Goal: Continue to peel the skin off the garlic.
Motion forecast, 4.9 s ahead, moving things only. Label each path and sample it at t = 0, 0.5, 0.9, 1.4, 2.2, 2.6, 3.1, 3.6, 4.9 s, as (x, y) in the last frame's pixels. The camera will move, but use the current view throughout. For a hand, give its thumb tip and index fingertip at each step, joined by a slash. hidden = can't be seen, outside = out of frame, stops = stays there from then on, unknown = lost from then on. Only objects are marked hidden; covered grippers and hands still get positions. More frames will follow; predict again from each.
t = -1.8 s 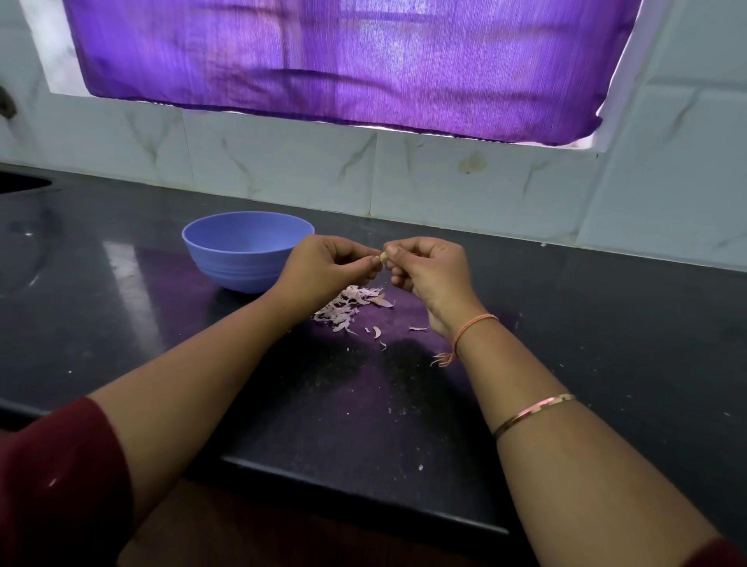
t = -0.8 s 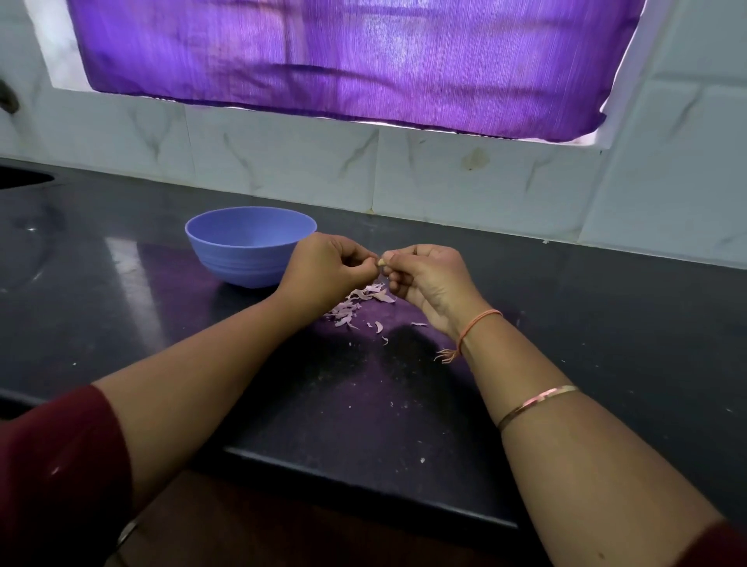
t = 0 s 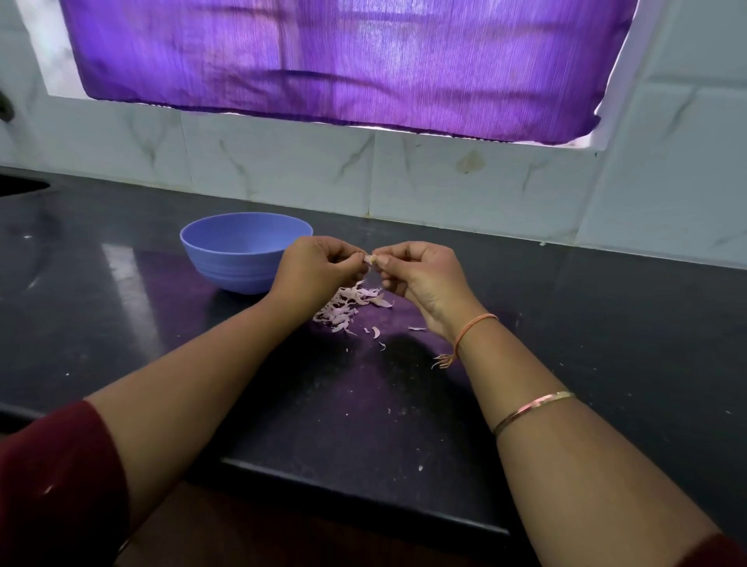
left hand: (363, 252)/(367, 258) (378, 259)/(379, 256) (372, 251)/(376, 262) (369, 267)/(367, 274) (355, 250)/(363, 263) (369, 254)/(374, 259) (370, 261)/(370, 263) (364, 254)/(369, 261) (375, 258)/(378, 261)
right hand: (376, 263)/(372, 258) (383, 250)/(375, 245) (385, 252)/(378, 244) (377, 267)/(374, 269) (377, 264)/(371, 260) (379, 264)/(379, 259) (379, 271)/(378, 271) (379, 263)/(375, 246) (374, 266)/(385, 265)

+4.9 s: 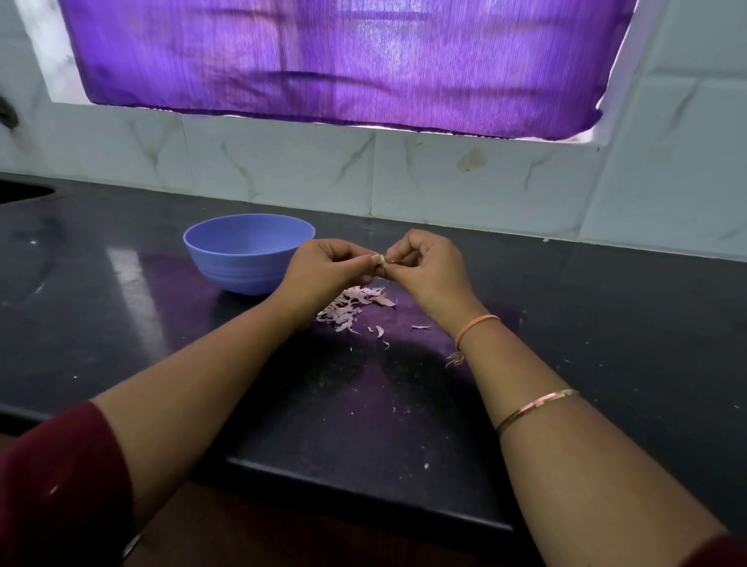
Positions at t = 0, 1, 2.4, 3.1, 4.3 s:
left hand: (377, 257)/(380, 261) (376, 261)/(378, 268) (372, 256)/(377, 253) (372, 257)/(376, 258) (358, 252)/(368, 260)

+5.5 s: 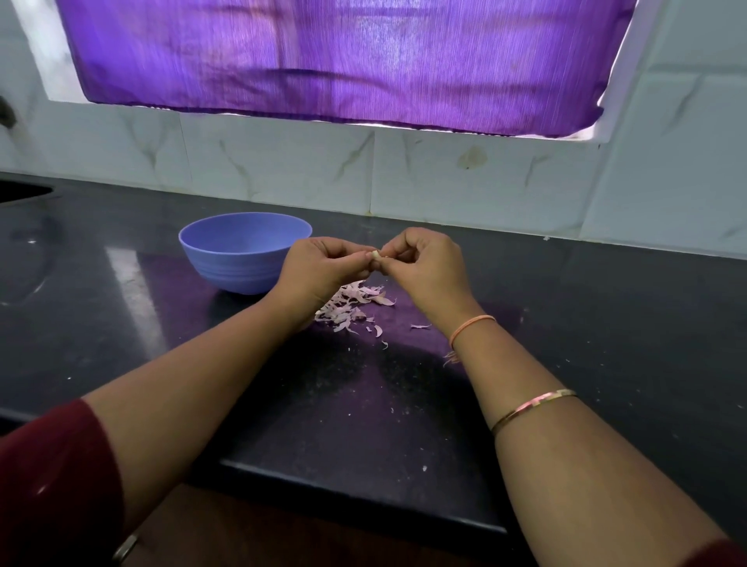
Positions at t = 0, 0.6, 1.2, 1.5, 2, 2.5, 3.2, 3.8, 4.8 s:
right hand: (376, 259)/(381, 259) (375, 256)/(381, 256) (383, 252)/(383, 260) (387, 245)/(390, 254) (382, 249)/(382, 262) (382, 253)/(385, 263) (378, 258)/(385, 269) (377, 257)/(387, 267) (373, 264)/(377, 265)

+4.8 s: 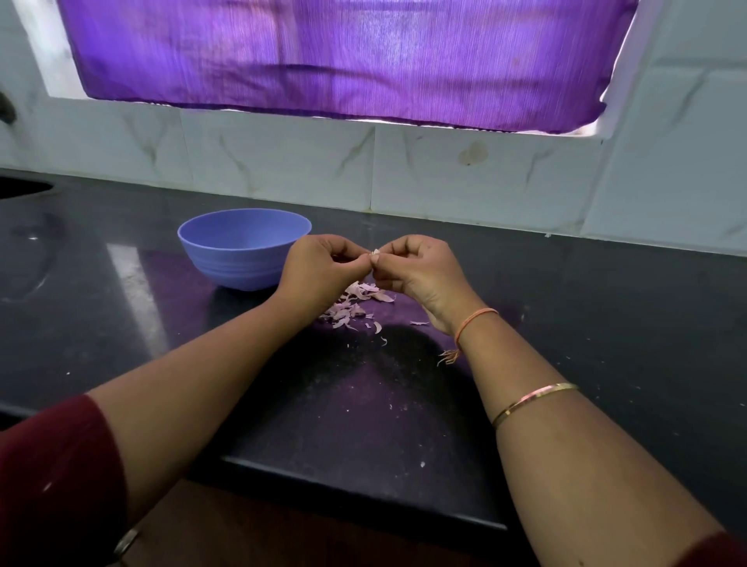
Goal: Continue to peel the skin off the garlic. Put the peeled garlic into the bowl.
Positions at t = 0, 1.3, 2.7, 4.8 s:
left hand: (373, 254)/(372, 256) (374, 257)/(374, 263) (365, 247)/(360, 266) (342, 268)/(343, 242)
right hand: (372, 261)/(376, 262) (379, 256)/(378, 250) (386, 262)/(373, 258) (294, 210)/(286, 218)

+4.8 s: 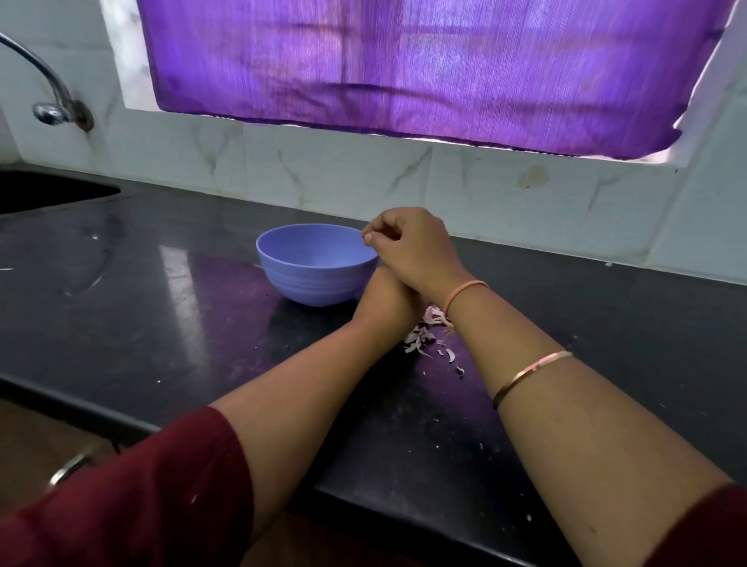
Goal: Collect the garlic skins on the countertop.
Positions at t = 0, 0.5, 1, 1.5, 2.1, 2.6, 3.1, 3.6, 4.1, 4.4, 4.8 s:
pile of papery garlic skins: (427, 331) (427, 331) (427, 331) (418, 327) (416, 325) (422, 327) (406, 316) (425, 332) (435, 324) (437, 328) (437, 331)
left hand: (412, 289)/(412, 264) (415, 281)/(420, 279) (412, 281)/(419, 279) (396, 314)/(407, 309) (388, 282)/(397, 285) (393, 275)/(399, 279) (388, 271)/(406, 279) (390, 273)/(408, 279) (396, 275)/(404, 278) (404, 282)/(406, 280) (401, 275)/(406, 280)
right hand: (373, 231)/(363, 237) (450, 296)/(448, 296) (440, 304)/(447, 310) (444, 314)/(433, 313) (435, 306)/(411, 284) (460, 288)/(435, 284) (361, 336)/(396, 291) (414, 315)/(410, 305) (437, 274)/(428, 272) (440, 274)/(433, 271) (445, 276)/(441, 269)

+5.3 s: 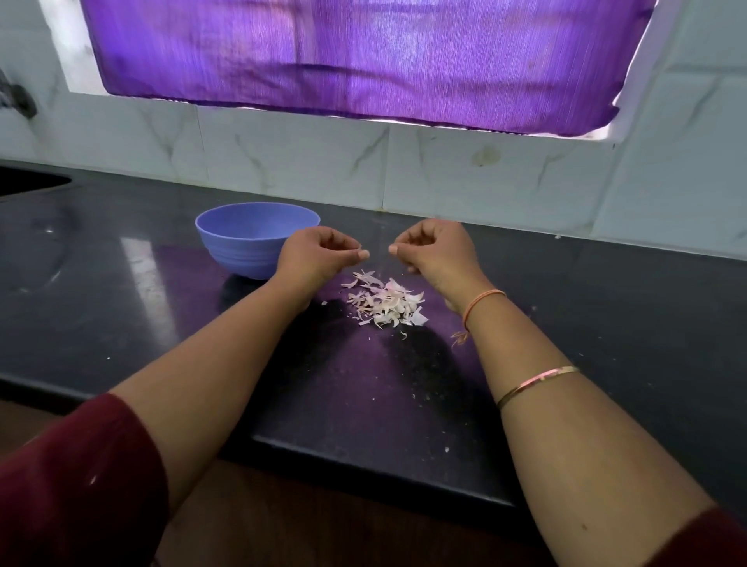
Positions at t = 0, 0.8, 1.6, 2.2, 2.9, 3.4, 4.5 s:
left hand: (367, 251)/(358, 253) (374, 247)/(392, 266) (357, 230)/(378, 243) (373, 240)/(383, 254) (362, 230)/(376, 244) (340, 218)/(367, 228) (361, 242)/(358, 264)
right hand: (390, 250)/(396, 248) (392, 270)/(375, 267) (421, 272)/(410, 278) (404, 277)/(400, 280) (404, 257)/(387, 249) (380, 254)/(362, 257) (384, 259)/(382, 257)

